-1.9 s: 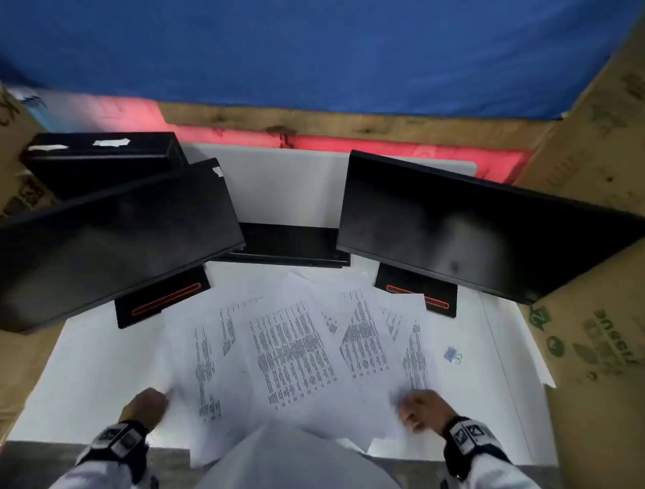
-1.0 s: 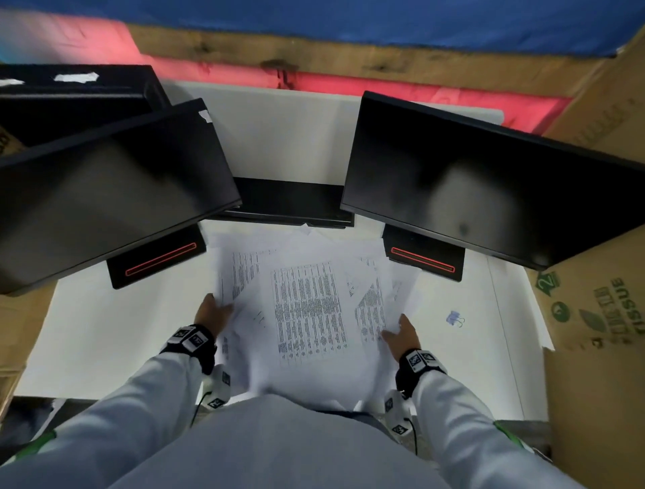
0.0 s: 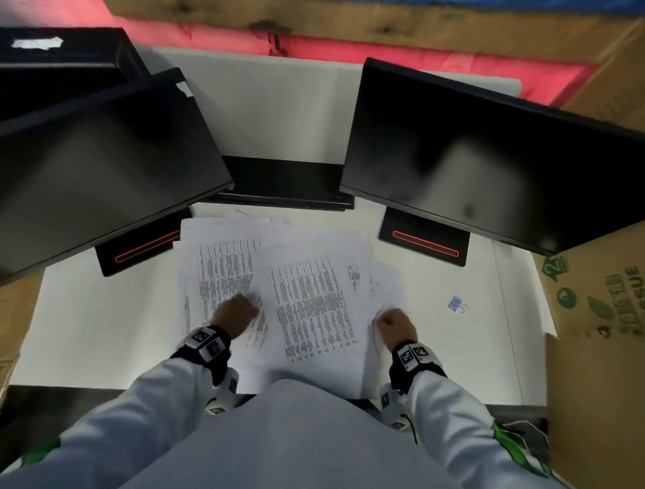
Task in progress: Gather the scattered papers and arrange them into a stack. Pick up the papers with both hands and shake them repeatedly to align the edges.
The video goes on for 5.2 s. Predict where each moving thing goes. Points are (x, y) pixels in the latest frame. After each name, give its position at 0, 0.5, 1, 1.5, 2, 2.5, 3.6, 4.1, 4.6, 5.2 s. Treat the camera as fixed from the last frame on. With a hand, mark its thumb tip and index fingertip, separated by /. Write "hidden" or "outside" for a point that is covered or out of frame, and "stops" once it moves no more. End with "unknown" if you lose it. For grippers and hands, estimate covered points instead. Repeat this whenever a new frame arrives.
stack of printed white papers: (294, 302) (300, 296) (308, 297) (301, 232) (291, 303) (306, 295) (290, 215) (298, 249) (321, 249) (312, 224)
left hand: (256, 309)/(246, 315) (247, 287)/(223, 283) (243, 307)/(239, 298) (222, 292)/(229, 299) (250, 287)/(244, 296) (264, 298)/(251, 289) (264, 261)/(250, 271) (288, 277)/(283, 244) (294, 255)/(285, 234) (281, 242)/(280, 229)
right hand: (379, 323)/(378, 324) (346, 303)/(369, 289) (376, 298)/(381, 286) (360, 245)/(366, 228) (351, 308)/(369, 298) (358, 305)/(374, 297) (350, 266)/(356, 248) (351, 269)/(351, 263) (364, 263)/(371, 246) (347, 252)/(362, 233)

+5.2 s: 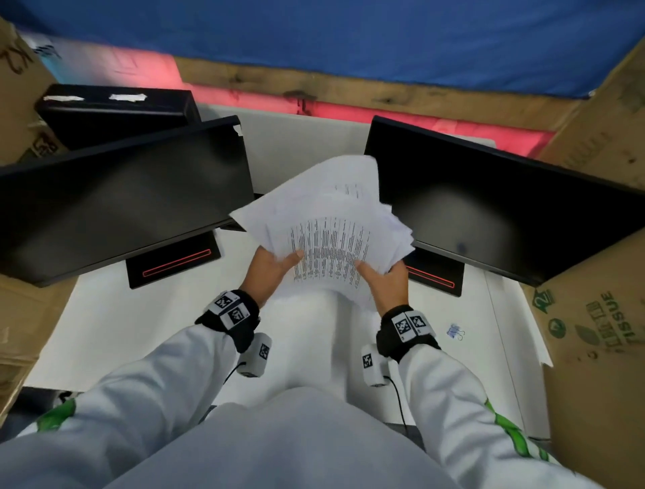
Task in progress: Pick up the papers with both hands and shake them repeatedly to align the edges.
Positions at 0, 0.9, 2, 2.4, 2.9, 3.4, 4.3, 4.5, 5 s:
stack of printed white papers: (328, 237) (333, 238) (318, 228) (321, 220) (321, 259) (320, 258) (324, 250) stops
left hand: (300, 252)/(299, 243) (305, 243)/(293, 218) (264, 199)/(269, 184) (264, 231)/(263, 212) (261, 234)/(263, 243) (262, 247)/(268, 243) (294, 239)/(292, 222) (300, 235)/(294, 221) (290, 195)/(295, 207)
right hand: (355, 264)/(368, 249) (359, 253)/(374, 237) (383, 256)/(410, 246) (374, 242)/(378, 232) (383, 246)/(383, 266) (376, 264)/(376, 258) (354, 250)/(361, 237) (359, 236)/(365, 231) (363, 232)/(370, 220)

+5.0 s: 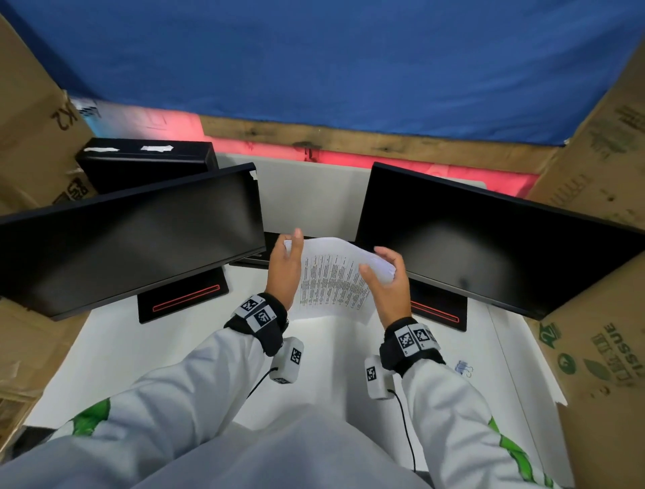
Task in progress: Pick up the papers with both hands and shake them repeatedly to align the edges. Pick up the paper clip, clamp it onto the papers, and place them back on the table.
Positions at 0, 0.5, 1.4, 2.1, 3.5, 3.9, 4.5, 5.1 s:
stack of printed white papers: (333, 278) (333, 284) (341, 282) (326, 297) (321, 280) (319, 282) (319, 290) (342, 285)
left hand: (299, 231)/(304, 242) (300, 267)/(299, 249) (286, 275)/(280, 272) (269, 285)/(269, 275) (292, 262)/(286, 252) (280, 235)/(284, 250) (279, 270)/(277, 254) (307, 250)/(310, 252)
right hand: (367, 265)/(373, 254) (369, 282)/(375, 262) (376, 262)/(368, 258) (380, 313)/(376, 304) (351, 285)/(358, 274) (364, 250)/(358, 253) (363, 280)/(364, 271) (381, 285)/(382, 275)

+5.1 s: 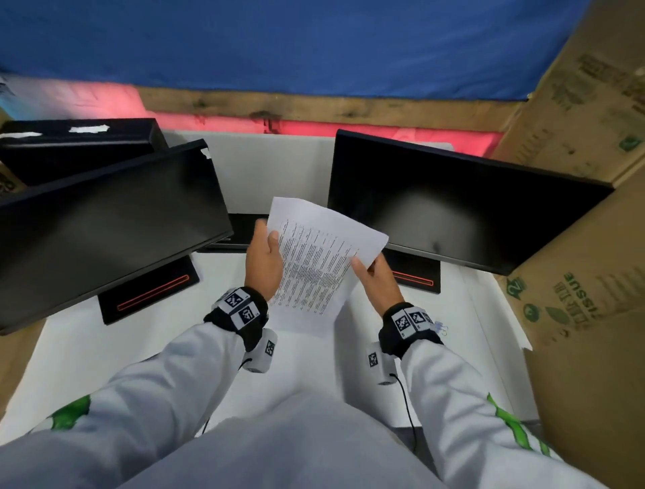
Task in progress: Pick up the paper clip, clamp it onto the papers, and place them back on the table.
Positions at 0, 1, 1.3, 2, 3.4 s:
stack of printed white papers: (314, 264) (331, 291) (331, 291) (327, 289) (388, 357)
light blue binder clip: (440, 327) (392, 232) (370, 234) (367, 238) (360, 295)
left hand: (273, 232)/(277, 233) (321, 250)/(325, 246) (322, 252)/(326, 248) (320, 250)/(323, 246) (352, 365)/(349, 358)
right hand: (354, 260)/(354, 249) (395, 235)/(400, 226) (375, 232)/(376, 226) (372, 235)/(371, 230) (420, 358)/(424, 351)

